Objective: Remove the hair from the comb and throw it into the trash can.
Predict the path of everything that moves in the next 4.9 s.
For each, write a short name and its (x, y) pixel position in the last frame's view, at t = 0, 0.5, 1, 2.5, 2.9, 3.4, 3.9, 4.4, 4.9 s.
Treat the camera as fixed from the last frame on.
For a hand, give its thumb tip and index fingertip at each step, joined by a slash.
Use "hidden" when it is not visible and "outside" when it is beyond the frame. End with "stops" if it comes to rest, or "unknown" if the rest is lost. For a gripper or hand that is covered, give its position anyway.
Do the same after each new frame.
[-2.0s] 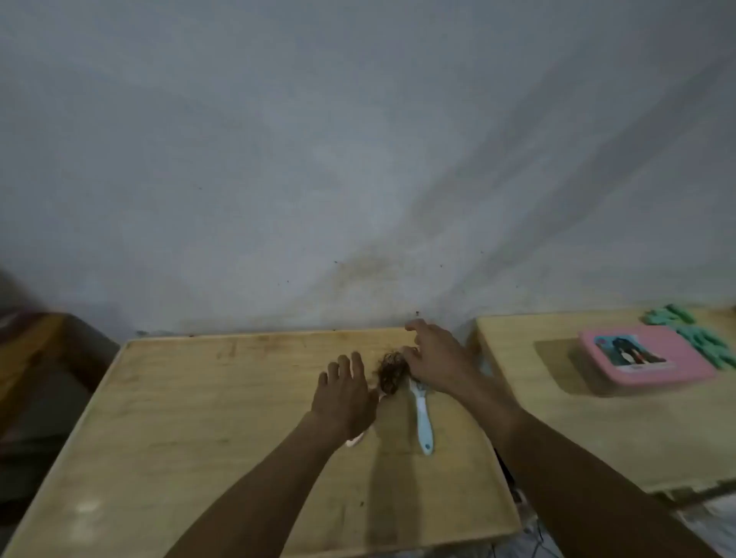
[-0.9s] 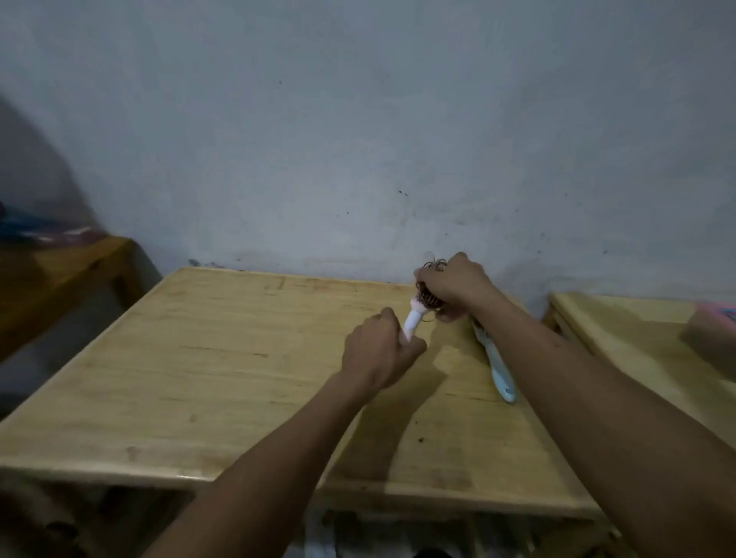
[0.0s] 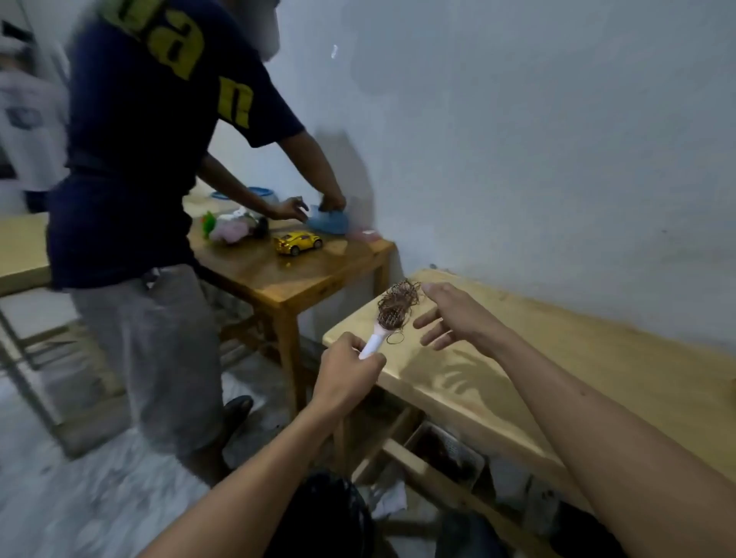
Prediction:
pink hairbrush: (378, 335) (294, 395) (232, 441) (247, 448) (211, 444) (226, 457) (228, 462) (249, 467) (245, 485)
left hand: (380, 358)/(371, 354) (300, 424)/(292, 420) (236, 470)/(225, 464) (245, 482)/(235, 473) (216, 474)/(208, 470) (228, 492)/(220, 487) (230, 497)/(221, 491) (245, 506)/(236, 497) (240, 520)/(230, 521)
right hand: (425, 283)/(420, 291) (317, 396)/(315, 405) (321, 485)/(325, 500) (283, 444)/(273, 437) (315, 474)/(311, 482) (286, 462)/(284, 465) (315, 490)/(311, 491) (289, 414)/(288, 426) (294, 436)/(292, 456)

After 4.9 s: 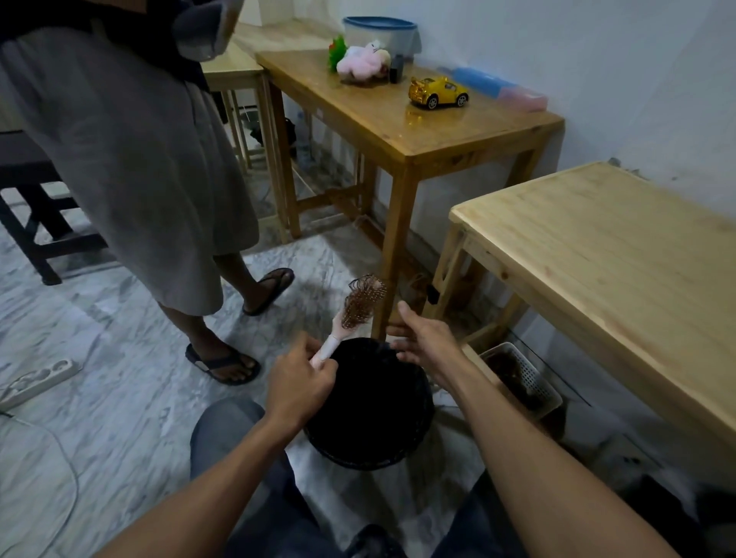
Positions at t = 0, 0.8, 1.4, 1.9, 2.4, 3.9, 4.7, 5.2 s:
pink hairbrush: (339, 333) (305, 315) (325, 319) (336, 335) (308, 318) (323, 308) (345, 341) (321, 334)
left hand: (329, 361)/(321, 358) (305, 339)/(296, 343) (323, 332)/(320, 331) (333, 344)/(329, 345) (305, 325)/(301, 331) (319, 322)/(310, 320) (339, 355)/(324, 358) (318, 345)/(297, 356)
right hand: (395, 306)/(388, 324) (402, 360)/(404, 373) (402, 368)/(400, 358) (402, 307)/(398, 312) (427, 336)/(424, 342) (411, 372)/(407, 379) (381, 291)/(380, 293) (450, 260)/(443, 268)

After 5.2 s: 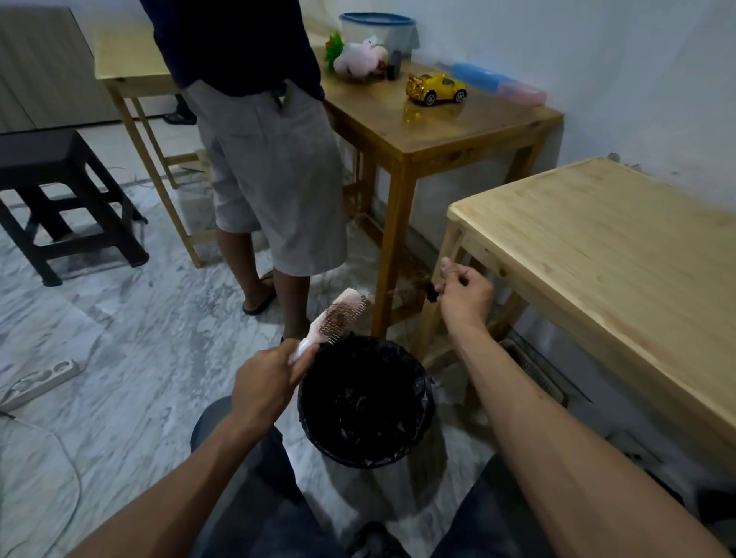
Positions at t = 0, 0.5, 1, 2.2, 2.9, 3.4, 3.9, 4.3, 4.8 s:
pink hairbrush: (320, 334) (336, 328) (329, 317) (319, 315) (313, 311) (325, 310) (335, 317) (314, 303) (319, 314)
left hand: (317, 345)/(296, 356) (332, 340)/(317, 348) (327, 329)/(317, 334) (314, 331)/(305, 333) (308, 324)/(300, 323) (321, 324)/(310, 329) (332, 329)/(316, 339) (310, 315)/(300, 323) (318, 327)/(305, 336)
right hand: (448, 258)/(442, 266) (388, 294)/(389, 292) (402, 351)/(399, 343) (392, 356)/(389, 340) (390, 351)/(387, 351) (390, 339)/(393, 318) (369, 319)/(371, 334) (387, 368)/(398, 380) (396, 371)/(393, 349)

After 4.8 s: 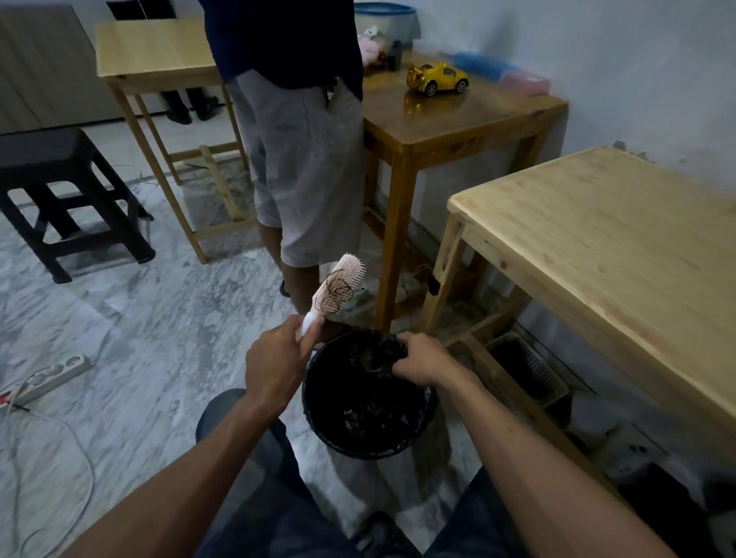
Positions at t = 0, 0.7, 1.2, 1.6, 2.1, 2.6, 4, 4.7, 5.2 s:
pink hairbrush: (320, 307) (321, 312) (334, 313) (341, 320) (322, 308) (322, 303) (308, 299) (342, 311) (321, 304)
left hand: (319, 320)/(306, 329) (311, 337)/(303, 334) (324, 338)/(316, 332) (326, 344)/(317, 343) (319, 329)/(304, 338) (314, 330)/(302, 335) (300, 327)/(295, 335) (332, 336)/(324, 327) (306, 333)/(299, 325)
right hand: (397, 363)/(395, 341) (386, 328)/(381, 331) (386, 355)/(379, 330) (362, 332)/(361, 334) (386, 351)/(384, 355) (393, 352)/(382, 336) (404, 358)/(405, 370) (376, 308)/(374, 315) (395, 320)/(391, 331)

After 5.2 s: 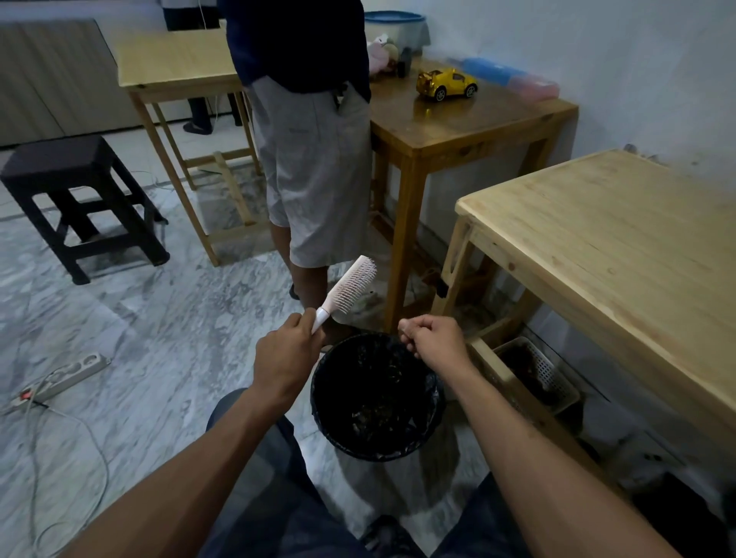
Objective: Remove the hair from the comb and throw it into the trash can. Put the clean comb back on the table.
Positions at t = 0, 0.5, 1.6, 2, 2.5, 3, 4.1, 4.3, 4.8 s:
pink hairbrush: (330, 305) (344, 303) (323, 306) (324, 309) (336, 311) (314, 308) (532, 204) (656, 202) outside
left hand: (315, 333)/(309, 325) (326, 324)/(324, 311) (308, 331)/(303, 324) (313, 331)/(307, 327) (323, 330)/(324, 318) (304, 329)/(299, 329) (519, 246)/(506, 213) (648, 240)/(627, 215) outside/(732, 236)
right hand: (403, 321)/(399, 332) (381, 300)/(380, 290) (397, 348)/(386, 325) (388, 315)/(392, 320) (359, 308)/(358, 319) (383, 354)/(370, 329) (591, 168)/(584, 166) outside/(728, 174) outside

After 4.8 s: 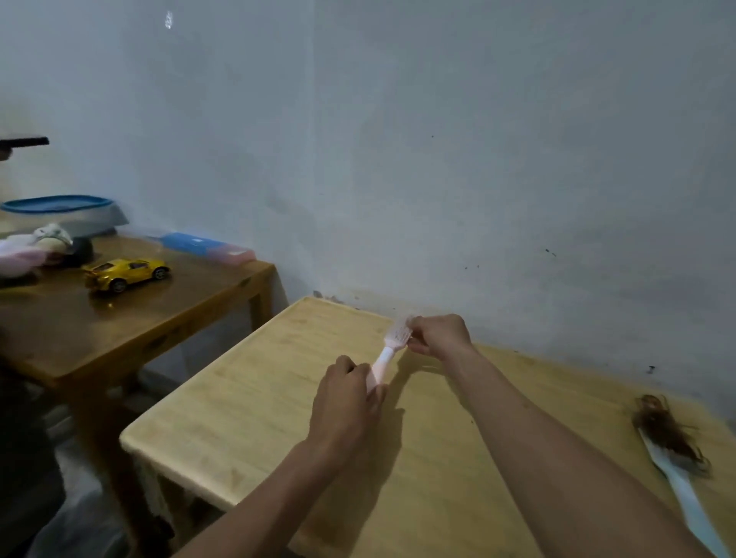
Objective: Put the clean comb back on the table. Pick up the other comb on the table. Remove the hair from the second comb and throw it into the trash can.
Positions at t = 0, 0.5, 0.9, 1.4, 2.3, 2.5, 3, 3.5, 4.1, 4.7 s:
light blue hairbrush: (679, 477) (679, 477) (679, 477) (679, 477) (562, 402) (486, 386) (205, 454) outside outside outside
left hand: (381, 378)/(370, 376) (374, 360)/(364, 352) (380, 363)/(363, 348) (574, 414)/(531, 408) (628, 446)/(599, 443) (522, 417)/(508, 420) (183, 470)/(202, 498) outside outside outside
right hand: (409, 325)/(410, 334) (395, 323)/(401, 332) (408, 315)/(413, 329) (559, 320)/(577, 330) (562, 367)/(583, 337) (490, 347)/(496, 342) (264, 353)/(262, 377) outside outside outside

